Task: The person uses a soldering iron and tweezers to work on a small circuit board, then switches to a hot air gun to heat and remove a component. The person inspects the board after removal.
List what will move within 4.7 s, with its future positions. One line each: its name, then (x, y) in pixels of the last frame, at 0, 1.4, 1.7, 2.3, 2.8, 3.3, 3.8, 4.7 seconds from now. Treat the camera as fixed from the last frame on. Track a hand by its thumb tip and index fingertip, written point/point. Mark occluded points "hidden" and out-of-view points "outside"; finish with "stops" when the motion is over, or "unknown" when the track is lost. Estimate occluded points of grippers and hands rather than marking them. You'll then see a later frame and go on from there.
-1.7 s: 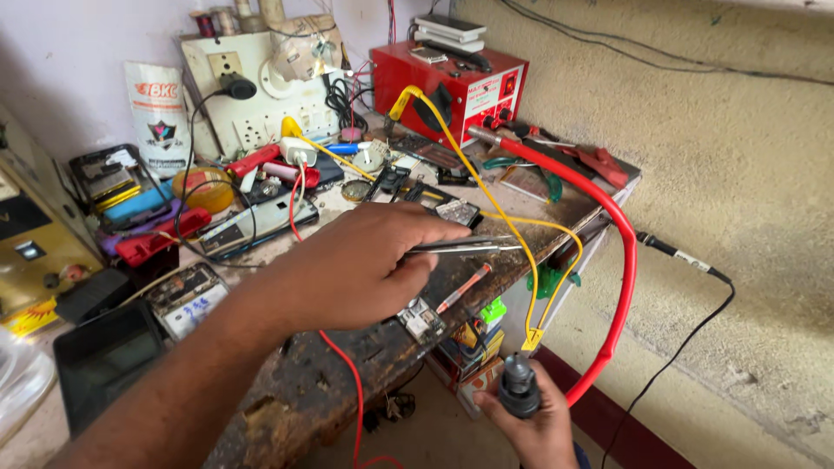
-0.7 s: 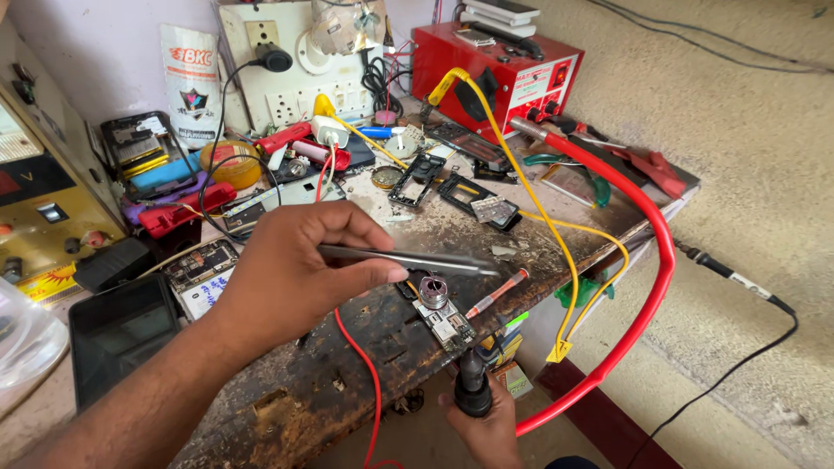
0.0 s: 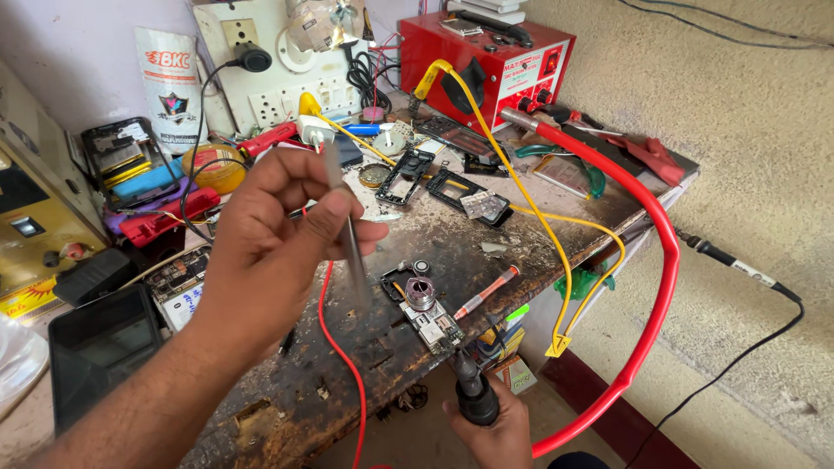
metal tweezers: (345, 224) (349, 262) (351, 238) (396, 250) (406, 262) (415, 269) (422, 278) (424, 278)
left hand: (336, 201)/(336, 183) (341, 237)/(349, 213) (368, 263)/(373, 243) (411, 275)/(414, 250) (418, 288)/(422, 266) (430, 299)/(435, 277) (434, 307)/(442, 282) (435, 308)/(443, 288)

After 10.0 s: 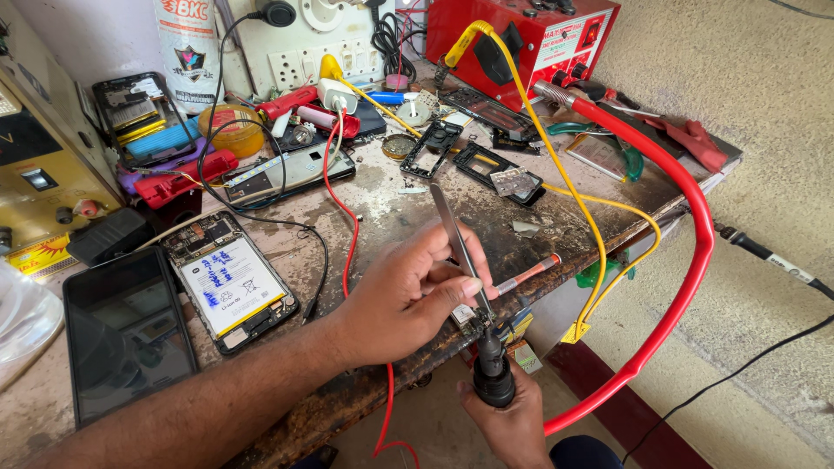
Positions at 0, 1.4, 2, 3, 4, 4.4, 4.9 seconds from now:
left hand: (470, 282)/(479, 266) (465, 283)/(477, 265) (467, 282)/(477, 266) (469, 274)/(479, 246) stops

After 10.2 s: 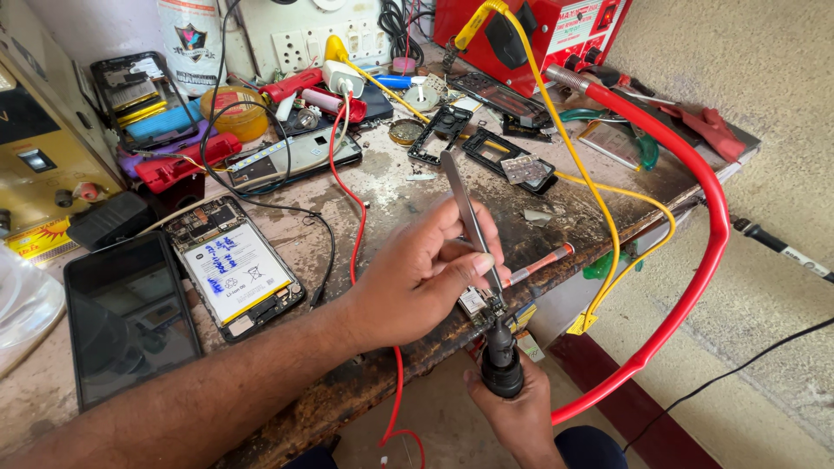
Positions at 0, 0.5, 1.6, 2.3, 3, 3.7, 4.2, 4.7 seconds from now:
metal tweezers: (472, 225) (472, 224) (473, 225) (473, 227) (468, 224) (464, 228) (462, 233) (462, 241)
left hand: (481, 262)/(493, 234) (482, 262)/(492, 232) (481, 264)/(494, 232) (481, 263)/(492, 235) (480, 261)/(490, 228) (478, 264)/(481, 231) (478, 268)/(481, 233) (478, 279)/(481, 241)

